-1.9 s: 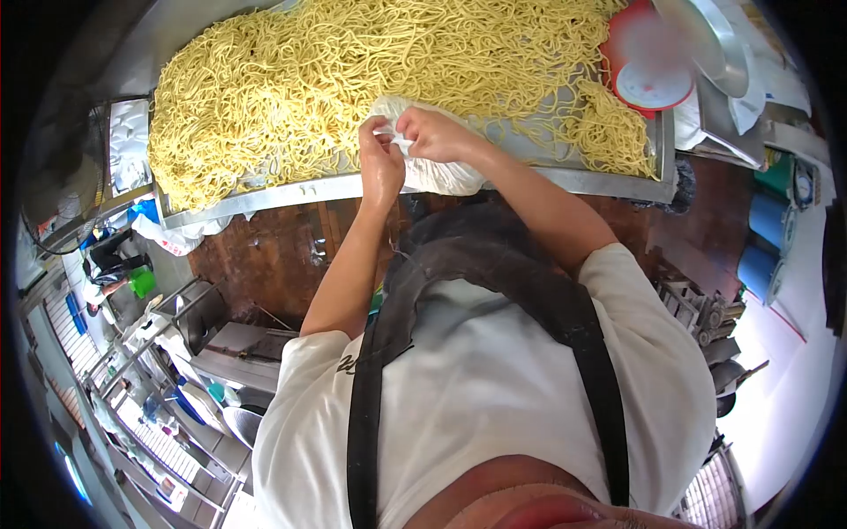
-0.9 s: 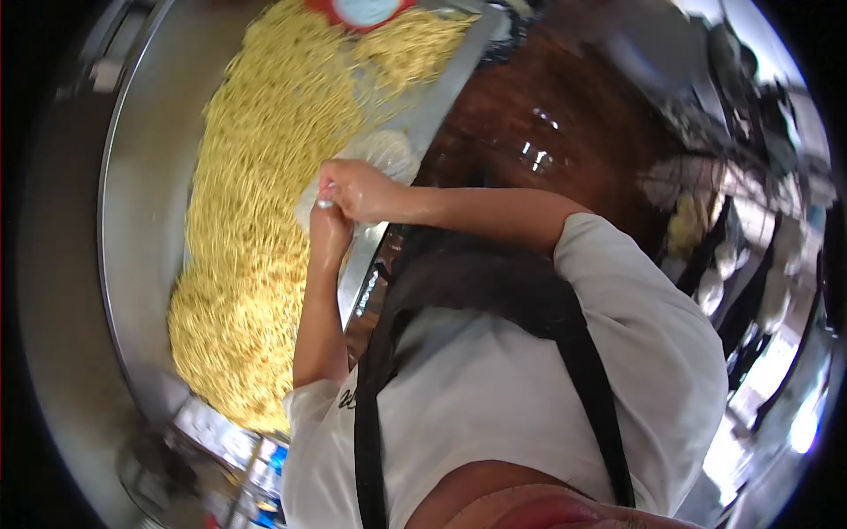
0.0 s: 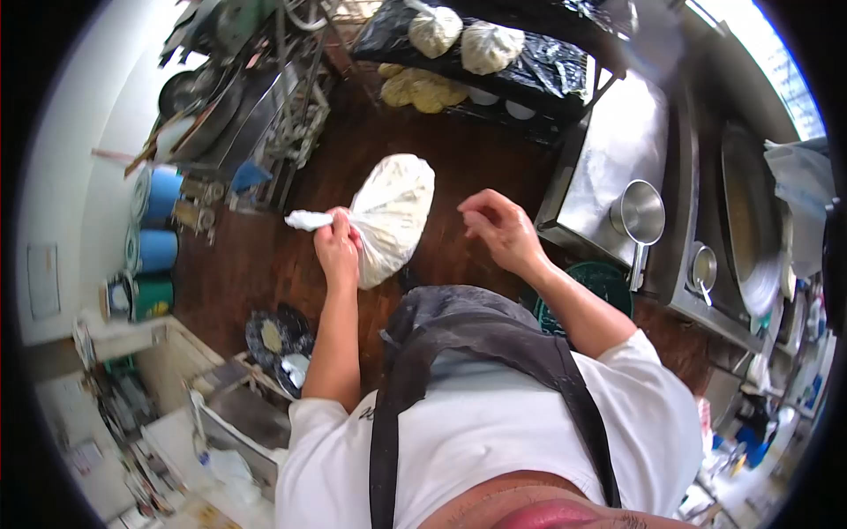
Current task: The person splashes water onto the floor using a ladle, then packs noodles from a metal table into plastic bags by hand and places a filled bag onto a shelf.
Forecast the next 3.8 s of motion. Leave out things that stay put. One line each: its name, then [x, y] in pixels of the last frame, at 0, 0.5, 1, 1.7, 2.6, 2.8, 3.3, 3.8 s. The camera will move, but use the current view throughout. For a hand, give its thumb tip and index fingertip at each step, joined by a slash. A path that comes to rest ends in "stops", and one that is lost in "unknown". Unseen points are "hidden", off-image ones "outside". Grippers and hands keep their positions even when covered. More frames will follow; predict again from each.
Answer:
knotted white plastic bag of noodles: [390, 216] [382, 34] [393, 25] hidden hidden hidden hidden hidden
left hand: [339, 210]/[352, 215] [366, 19]/[372, 25] [400, 11]/[400, 13] [557, 311]/[561, 312] [459, 518]/[458, 516] [411, 509]/[411, 505] [402, 506]/[404, 502] [334, 497]/[334, 494]
right hand: [467, 216]/[465, 213] [501, 132]/[500, 132] [491, 153]/[493, 156] [541, 396]/[542, 393] [314, 502]/[312, 500] [268, 489]/[260, 489] [218, 474]/[213, 474] [225, 487]/[226, 488]

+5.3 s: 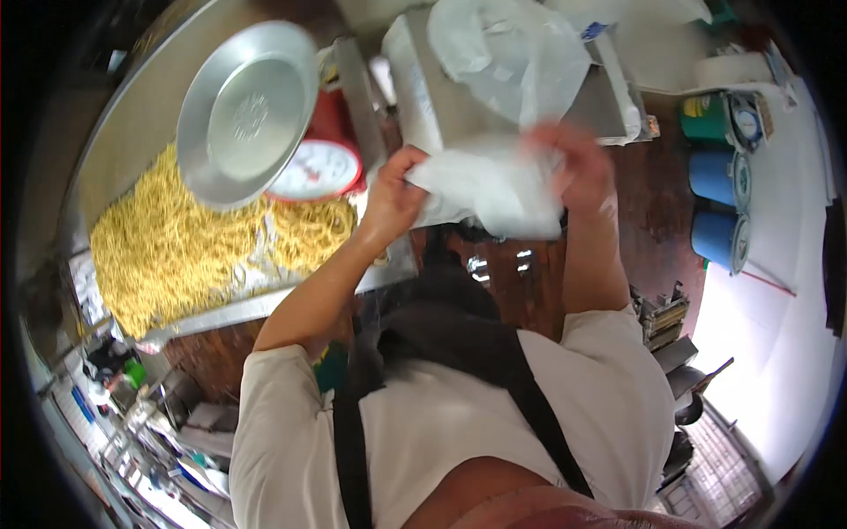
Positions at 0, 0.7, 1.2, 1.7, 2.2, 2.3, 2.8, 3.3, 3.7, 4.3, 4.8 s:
white plastic bag with handles: [490, 189] [209, 382] [194, 420] [179, 410] [149, 379] [142, 373] [127, 371] [117, 346] [119, 322] [131, 280] hidden
heap of yellow noodles: [179, 251] [179, 251] [179, 251] [179, 251] [179, 251] [179, 251] [179, 251] [179, 231] [173, 232] [214, 174] [222, 203]
left hand: [431, 184]/[434, 163] [217, 404]/[223, 402] [194, 434]/[196, 425] [184, 421]/[192, 416] [150, 384]/[150, 383] [144, 385]/[142, 379] [126, 379]/[122, 375] [109, 349]/[108, 344] [109, 300]/[108, 293] [116, 260]/[122, 248] unknown
right hand: [547, 185]/[512, 131] [225, 357]/[232, 352] [206, 368]/[203, 357] [168, 388]/[172, 387] [142, 379]/[147, 373] [135, 359]/[141, 354] [121, 367]/[122, 361] [112, 289]/[106, 280] [110, 282]/[109, 272] [102, 217]/[106, 203] [141, 278]/[135, 262]

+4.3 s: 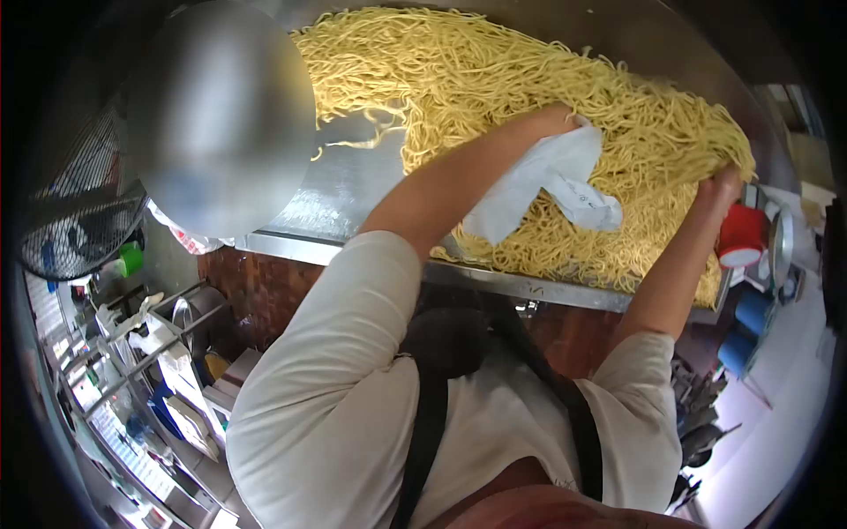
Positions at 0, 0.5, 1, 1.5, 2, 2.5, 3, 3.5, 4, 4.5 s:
heap of yellow noodles: [529, 112] [547, 155] [597, 220] [616, 182] [575, 171] [566, 181] [566, 166] [569, 179] [556, 167] [555, 174]
right hand: [727, 149]/[725, 140] [546, 187]/[564, 159] [729, 138]/[729, 122] [623, 100]/[623, 93] [568, 207]/[589, 175] [638, 166]/[671, 140] [678, 122]/[696, 103] [690, 100]/[691, 92] [529, 196]/[545, 177] [616, 184]/[656, 163]

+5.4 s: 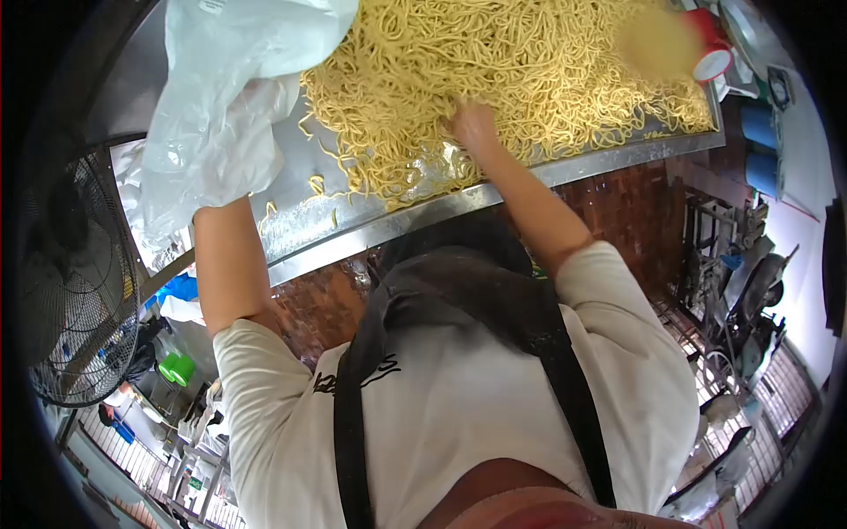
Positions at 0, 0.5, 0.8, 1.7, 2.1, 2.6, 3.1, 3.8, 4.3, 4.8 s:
white plastic bag with handles: hidden hidden hidden hidden [258, 170] [262, 184] [262, 213] stops
heap of yellow noodles: [490, 73] [488, 69] [494, 79] [469, 87] [457, 93] [449, 102] [439, 91] [447, 71] [436, 76] [442, 58]
right hand: [450, 112]/[450, 90] [458, 81]/[480, 56] [458, 29]/[449, 8] [535, 103]/[536, 92] [481, 123]/[487, 103] outside outside [411, 72]/[409, 62] [384, 42]/[388, 44] unknown

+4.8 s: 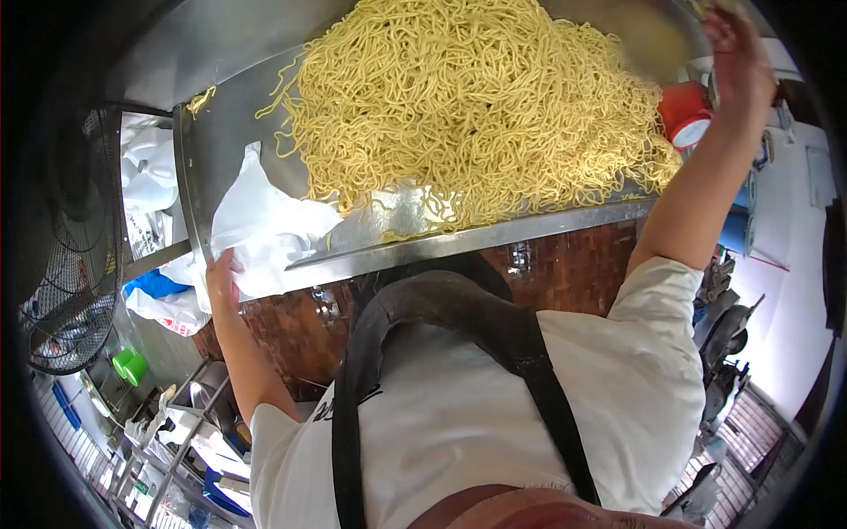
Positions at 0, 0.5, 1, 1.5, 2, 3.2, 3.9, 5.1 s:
white plastic bag with handles: [265, 222] [271, 221] [274, 223] [276, 218] [269, 224] [263, 235] [251, 240] [247, 232]
heap of yellow noodles: [476, 112] [468, 107] [491, 104] [469, 113] [465, 113] [470, 111] [457, 112] [453, 110]
left hand: [231, 251]/[225, 247] [242, 254]/[230, 244] [234, 265]/[223, 250] [241, 253]/[231, 240] [243, 272]/[233, 257] [241, 275]/[225, 262] [228, 281]/[222, 271] [240, 269]/[232, 255]
right hand: [735, 17]/[716, 9] [629, 23]/[629, 23] [435, 52]/[427, 46] [532, 20]/[512, 16] [431, 58]/[416, 32] [707, 11]/[704, 1] [373, 123]/[345, 106] [399, 95]/[394, 75]

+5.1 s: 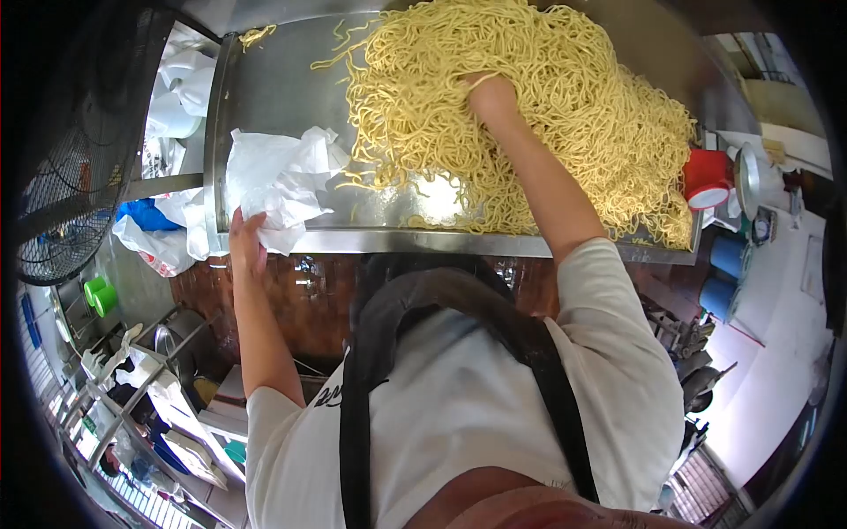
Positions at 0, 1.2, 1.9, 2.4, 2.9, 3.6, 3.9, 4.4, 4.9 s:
white plastic bag with handles: [278, 179] [279, 180] [277, 37] [320, 110] [275, 119] [272, 109] [262, 109] [258, 111] [276, 123]
heap of yellow noodles: [516, 119] [518, 120] [549, 169] [528, 113] [502, 110] [493, 112] [488, 107] [477, 95] [495, 101]
left hand: [261, 216]/[254, 199] [263, 215]/[262, 200] [238, 21]/[241, 12] [371, 161]/[366, 121] [284, 180]/[278, 179] [292, 148]/[306, 156] [304, 132]/[318, 129] [347, 151]/[344, 134] [347, 123]/[329, 85]
right hand: [471, 89]/[471, 69] [467, 85]/[452, 50] unknown

